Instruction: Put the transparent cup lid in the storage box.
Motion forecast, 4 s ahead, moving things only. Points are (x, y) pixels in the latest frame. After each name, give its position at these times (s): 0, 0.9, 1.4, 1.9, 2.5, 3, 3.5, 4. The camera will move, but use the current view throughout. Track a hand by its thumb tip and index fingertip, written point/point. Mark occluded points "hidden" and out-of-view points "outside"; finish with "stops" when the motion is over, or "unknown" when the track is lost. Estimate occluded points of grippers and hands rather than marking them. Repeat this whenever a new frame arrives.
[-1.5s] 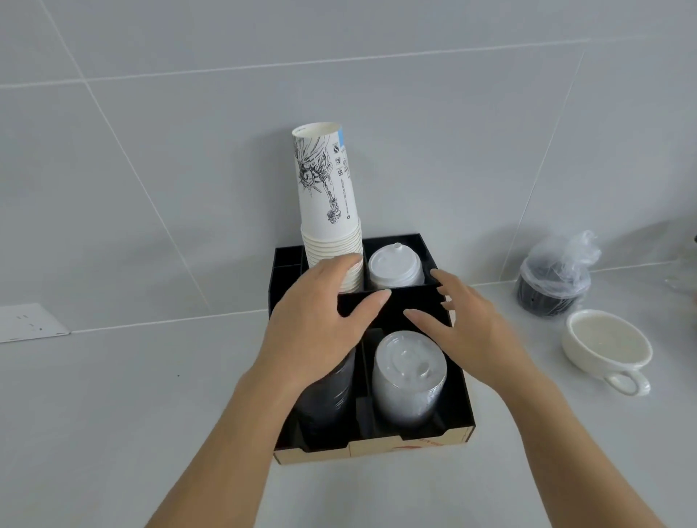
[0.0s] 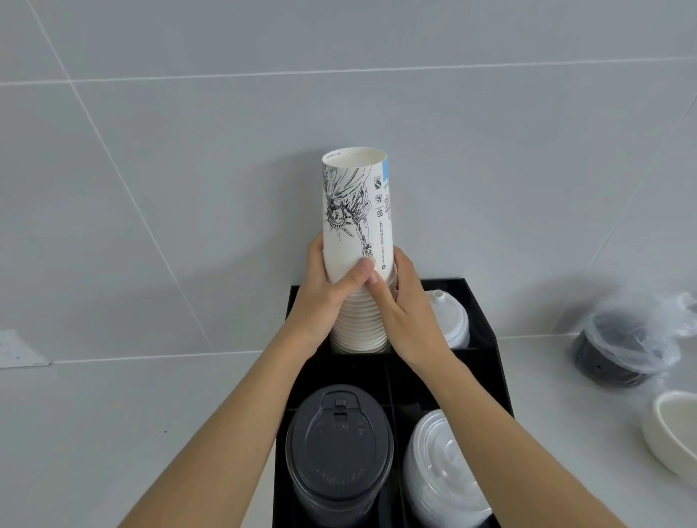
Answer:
stack of black cup lids: (339, 457) (346, 438) (338, 433) (340, 440) (340, 442) (332, 441) stops
stack of transparent cup lids: (444, 474) (444, 474) (444, 474) (444, 474) (444, 474) (444, 474) (478, 493) (458, 479)
left hand: (372, 263)/(344, 230) (325, 427)/(332, 395) (303, 410)/(317, 395) (312, 416)/(325, 397) (297, 401)/(307, 381) (462, 438)/(420, 328) (454, 461)/(453, 413) (449, 488)/(434, 451)
right hand: (364, 263)/(365, 240) (359, 428)/(353, 393) (334, 393)/(328, 388) (345, 408)/(338, 398) (353, 398)/(365, 365) (469, 414)/(473, 362) (486, 487)/(475, 436) (475, 487)/(467, 452)

